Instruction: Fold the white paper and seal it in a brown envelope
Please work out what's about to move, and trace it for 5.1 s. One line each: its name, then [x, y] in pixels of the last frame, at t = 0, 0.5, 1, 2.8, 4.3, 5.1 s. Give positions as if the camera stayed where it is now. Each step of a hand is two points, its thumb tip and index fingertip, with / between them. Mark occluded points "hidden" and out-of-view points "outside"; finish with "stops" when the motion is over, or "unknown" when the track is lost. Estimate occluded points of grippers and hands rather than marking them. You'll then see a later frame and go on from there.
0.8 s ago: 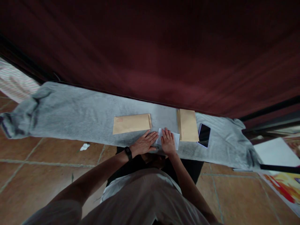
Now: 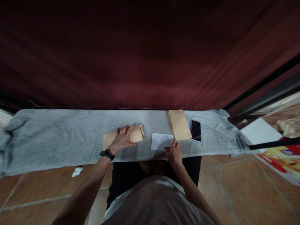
folded white paper: [162, 142] [162, 141] [155, 138] hidden hidden hidden
single brown envelope: [124, 137] [125, 140] [125, 141] [135, 140] [145, 131] [145, 131]
left hand: [135, 144]/[133, 126] [135, 146]/[134, 127] [136, 147]/[135, 128] [144, 150]/[146, 131] [141, 136]/[137, 130] [151, 129]/[152, 122]
right hand: [167, 148]/[174, 140] [169, 145]/[170, 143] [161, 141]/[160, 141] [149, 142]/[150, 144] [156, 146]/[154, 140] [154, 148]/[152, 141]

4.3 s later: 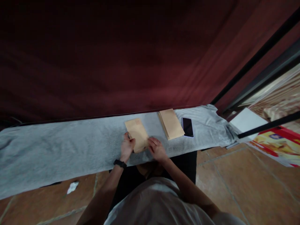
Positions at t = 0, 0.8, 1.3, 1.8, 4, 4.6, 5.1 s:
single brown envelope: [137, 134] [137, 135] [137, 135] [136, 135] [145, 133] stops
left hand: [134, 140]/[130, 134] [143, 132]/[144, 125] [146, 154]/[145, 147] [140, 151]/[141, 146] [148, 146]/[150, 140] [147, 133]/[149, 127] [146, 125]/[146, 120]
right hand: [150, 147]/[147, 142] [148, 150]/[145, 143] [148, 150]/[145, 144] [149, 144]/[146, 143] [149, 146]/[146, 152] [150, 148]/[149, 140] [152, 147]/[148, 142]

